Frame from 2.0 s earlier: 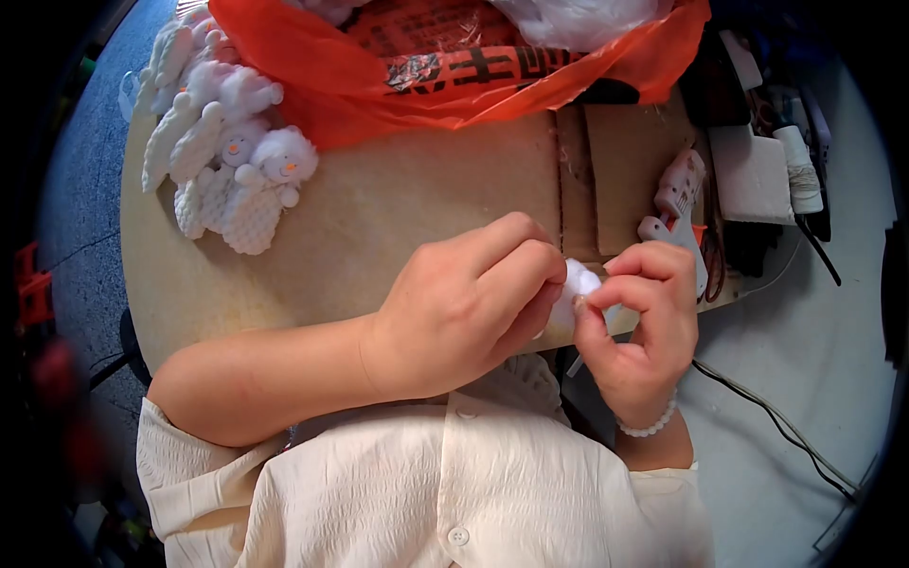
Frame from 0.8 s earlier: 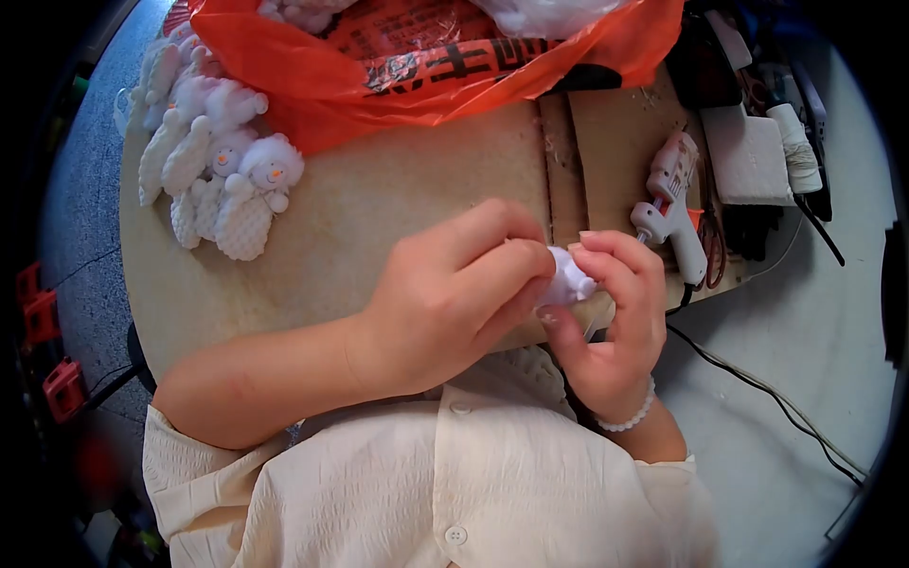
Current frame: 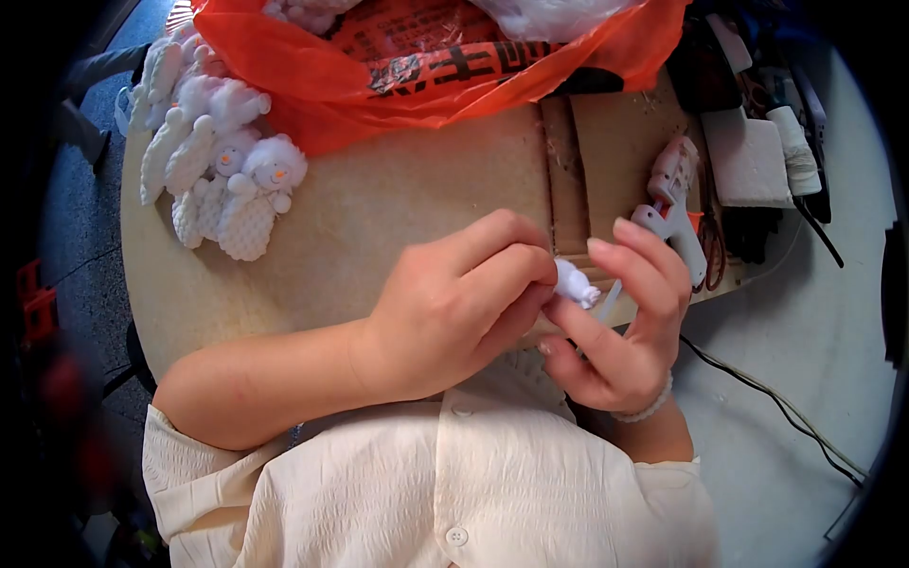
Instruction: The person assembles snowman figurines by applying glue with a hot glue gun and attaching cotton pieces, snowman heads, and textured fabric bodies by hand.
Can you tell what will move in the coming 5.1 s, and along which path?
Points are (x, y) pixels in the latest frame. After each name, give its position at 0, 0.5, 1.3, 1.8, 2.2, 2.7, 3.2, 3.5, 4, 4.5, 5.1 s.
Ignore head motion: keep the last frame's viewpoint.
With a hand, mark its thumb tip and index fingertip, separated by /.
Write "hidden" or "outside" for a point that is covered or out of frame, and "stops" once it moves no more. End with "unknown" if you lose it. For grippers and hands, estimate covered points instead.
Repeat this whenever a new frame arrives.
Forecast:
white snowman figurine with knitted body: (567, 281) (565, 290) (533, 261) (541, 246) (545, 217) (301, 167) (259, 187) (227, 185) (176, 185) (216, 242) (216, 242)
white snowman figurine with knitted body: hidden hidden hidden hidden hidden hidden hidden outside outside (338, 4) (552, 186)
left hand: (528, 288)/(540, 278) (530, 277)/(541, 269) (533, 280)/(526, 234) (536, 268)/(546, 203) (497, 262)/(498, 202) (223, 92)/(185, 53) outside (288, 93)/(269, 25) (218, 219)/(225, 202) (223, 244)/(239, 221) (522, 214)/(508, 176)
right hand: (561, 328)/(561, 303) (553, 323)/(590, 240) (555, 289)/(606, 211) (573, 266)/(602, 214) (538, 276)/(607, 180) (587, 276)/(611, 246) (620, 320)/(634, 326) (577, 243)/(586, 220) outside (363, 18)/outside (710, 255)/(733, 209)

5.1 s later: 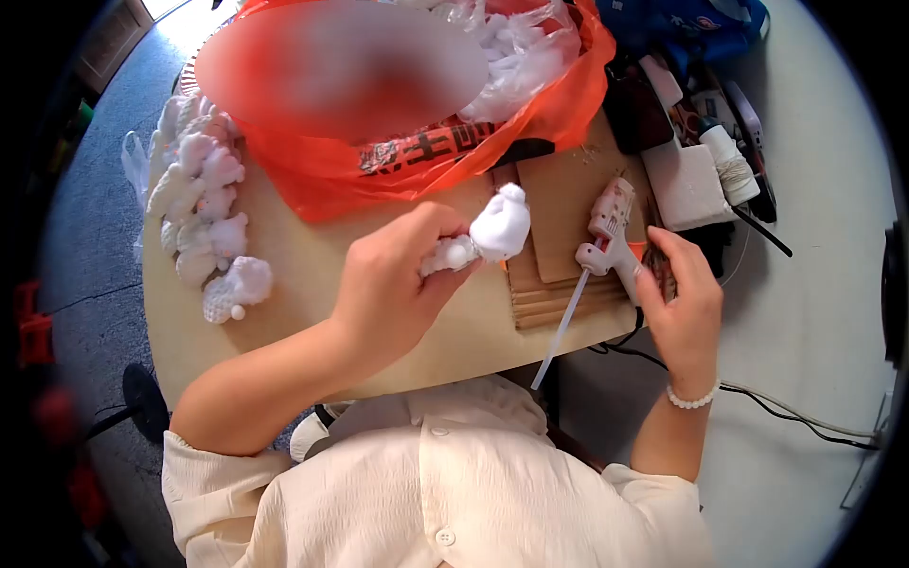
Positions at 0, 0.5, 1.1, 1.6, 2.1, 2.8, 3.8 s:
white snowman figurine with knitted body: (480, 239) (491, 245) (483, 246) (479, 244) (466, 233) (481, 251) (483, 260)
white hot glue gun: (612, 239) (672, 287) (598, 333) (612, 230) (567, 223) stops
fluffy white cotton strip: hidden hidden hidden hidden hidden (566, 8) (514, 300)
left hand: (472, 262)/(458, 235) (460, 278)/(477, 265) (464, 281)/(483, 277) (449, 283)/(470, 261) (449, 281)/(461, 251) (460, 293)/(470, 266) (467, 315)/(479, 295)
right hand: (645, 275)/(659, 231) (662, 327)/(636, 286) (568, 379)/(585, 349) (606, 247)/(630, 234) (600, 156)/(588, 134) outside (507, 271)/(513, 228)

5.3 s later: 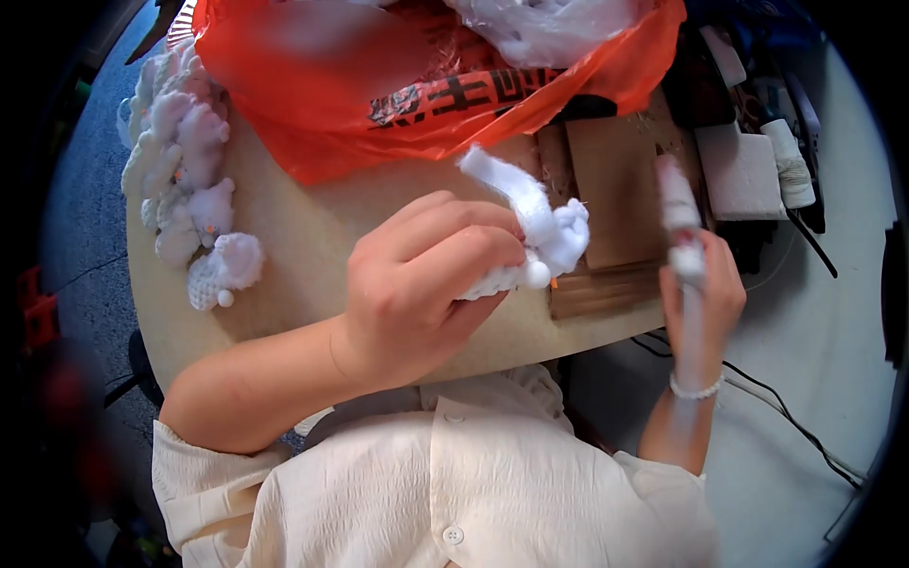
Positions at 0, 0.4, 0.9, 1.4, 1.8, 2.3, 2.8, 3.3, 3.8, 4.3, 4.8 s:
white snowman figurine with knitted body: (534, 261) (537, 252) (535, 253) (520, 254) (510, 247) (509, 231) (512, 227) (509, 235) stops
white hot glue gun: (680, 220) (667, 324) (648, 319) (661, 322) (661, 322) (661, 319) (667, 308) (667, 304) (663, 304) stops
fluffy white cotton strip: (514, 187) (511, 175) (506, 175) (499, 179) (498, 181) (497, 177) (507, 190) (502, 194) (500, 194) (504, 202) (503, 203)
left hand: (498, 274)/(511, 251) (498, 266)/(513, 247) (496, 269)/(512, 250) (494, 264)/(498, 244) (494, 260)/(489, 238) (506, 247)/(499, 219) (519, 264)/(497, 207) (512, 262)/(495, 217) (515, 256)/(496, 210) (511, 253)/(496, 209) (508, 249)/(497, 208)
right hand: (676, 259)/(690, 226) (648, 401)/(636, 326) (630, 391)/(624, 326) (646, 388)/(635, 323) (646, 387)/(634, 321) (650, 381)/(633, 320) (653, 371)/(634, 316) (651, 366)/(636, 318) stops

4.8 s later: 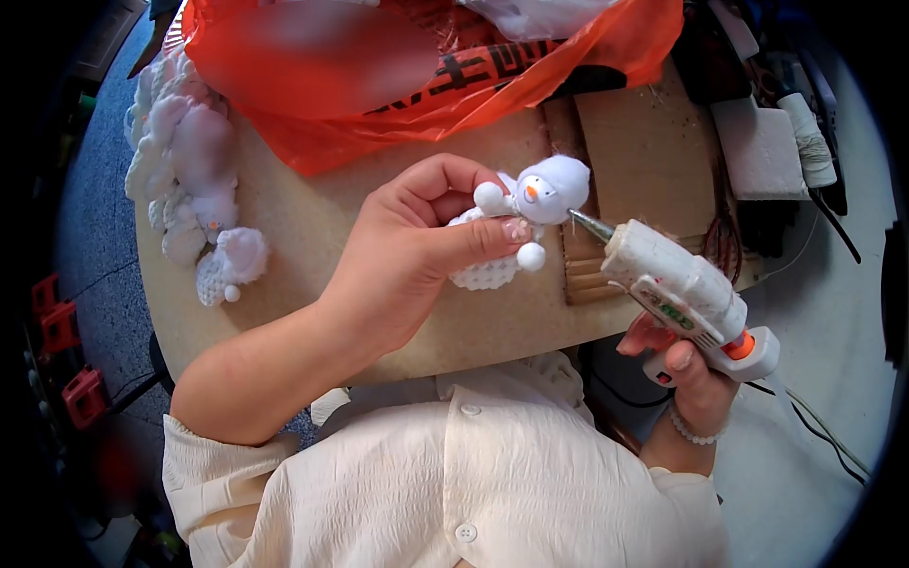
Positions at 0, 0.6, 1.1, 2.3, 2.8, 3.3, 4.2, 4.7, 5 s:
white snowman figurine with knitted body: (517, 220) (518, 221) (518, 222) (538, 258) (550, 255) (528, 247) (513, 242) stops
white hot glue gun: (677, 290) (662, 289) (650, 290) (672, 213) stops
fluffy white cotton strip: (506, 182) hidden hidden (641, 242) (630, 274) (605, 273) (576, 237) stops
left hand: (513, 231)/(500, 187) (508, 215)/(506, 193) (501, 210)/(510, 196) (499, 276)/(531, 240) (491, 271)/(544, 228) (502, 262)/(532, 215) (511, 252)/(526, 192) (511, 240)/(528, 190) (511, 240)/(525, 191)
right hand: (662, 357)/(649, 305) (644, 350)/(630, 304) (627, 346)/(629, 309) (635, 238)/(614, 227) (648, 291)/(627, 261) (625, 300)/(614, 273) (595, 293)/(642, 217) (578, 287)/(632, 222) (585, 288)/(638, 234)

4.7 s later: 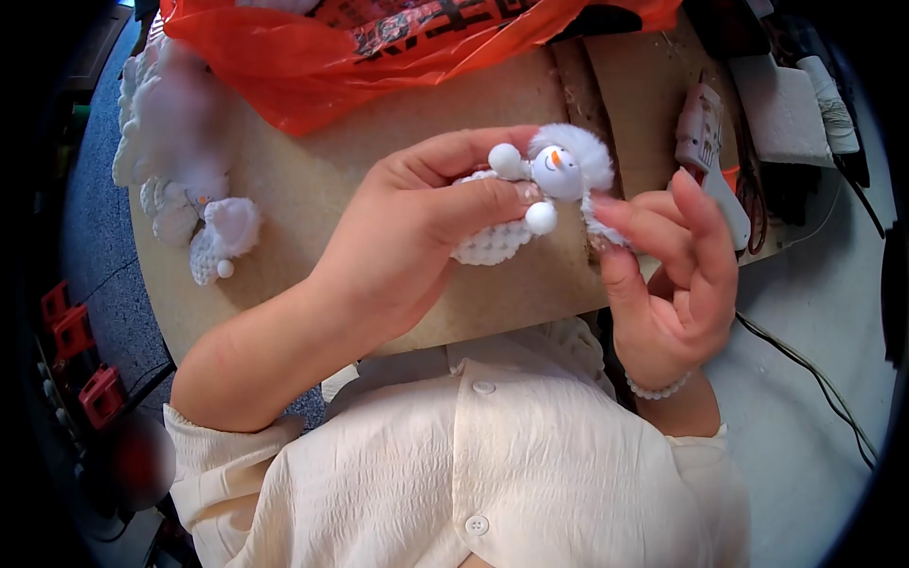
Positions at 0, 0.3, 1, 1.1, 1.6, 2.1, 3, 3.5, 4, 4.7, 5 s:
white snowman figurine with knitted body: (528, 196) (528, 197) (543, 219) (544, 221) (551, 211) (571, 233) (584, 256) (592, 203) (583, 240) (582, 210) (575, 203)
fluffy white cotton strip: (596, 179) (597, 175) (600, 169) (595, 159) (599, 158) (610, 199) (597, 229) (611, 196) (604, 224) (586, 202) (574, 192)
left hand: (528, 185)/(543, 132) (527, 185)/(540, 134) (535, 198)/(558, 189) (535, 198)/(561, 194) (530, 181)/(564, 191) (553, 262)/(561, 206) (527, 266)/(581, 223) (571, 227)/(561, 116) (561, 264)/(582, 190) (541, 239)/(568, 197) (540, 230)/(555, 197)
right hand: (604, 241)/(666, 163) (613, 243)/(675, 175) (600, 228)/(624, 198) (595, 230)/(614, 197) (582, 259)/(581, 223) (626, 214)/(613, 166) (623, 216)/(602, 210) (642, 212)/(627, 171) (634, 222)/(604, 190) (626, 185)/(612, 190) (620, 187)/(607, 191)

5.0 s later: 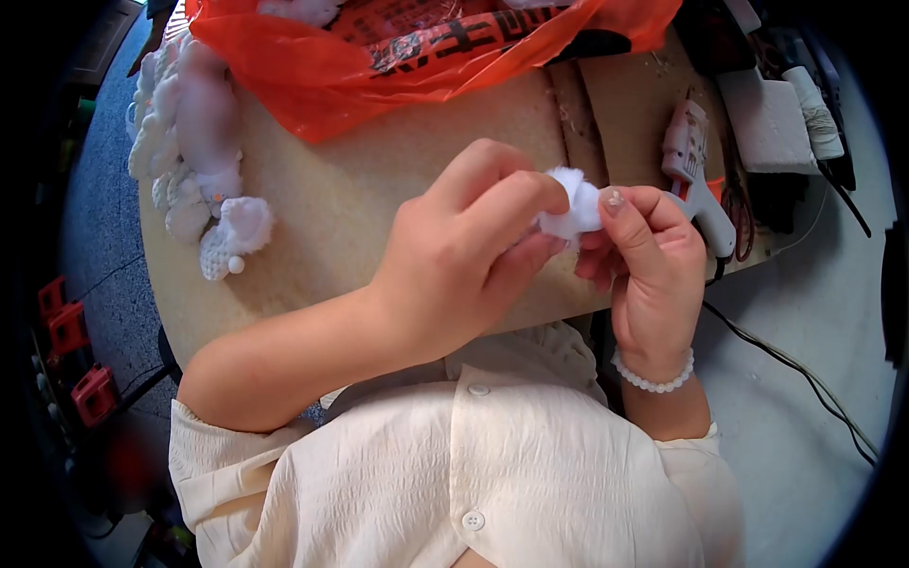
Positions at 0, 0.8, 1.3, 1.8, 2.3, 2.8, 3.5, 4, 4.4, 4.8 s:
white snowman figurine with knitted body: (567, 210) (568, 218) (562, 213) (559, 219) (561, 222) (563, 225) (563, 240) (594, 223) (589, 216) (557, 223)
white hot glue gun: (689, 172) (701, 174) (685, 292) (681, 275) (677, 271) (740, 181) (687, 157) stops
fluffy white cotton strip: (565, 200) (559, 216) (553, 211) (554, 227) (556, 228) (554, 226) (564, 234) (587, 218) (582, 205) (584, 206)
left hand: (535, 234)/(548, 204) (528, 199)/(531, 195) (524, 199)/(529, 192) (530, 206)/(530, 201) (534, 212)/(534, 206) (529, 205)/(528, 200) (537, 205)/(537, 202) (540, 266)/(568, 230) (564, 273)/(564, 252) (583, 288)/(530, 212)
right hand: (607, 195)/(596, 200) (718, 227)/(727, 175) (669, 364)/(668, 290) (663, 339)/(670, 289) (657, 331)/(666, 282) (725, 203)/(712, 193) (584, 235)/(591, 214) (608, 220)/(611, 208) (587, 241)/(601, 203) (581, 248)/(608, 188)

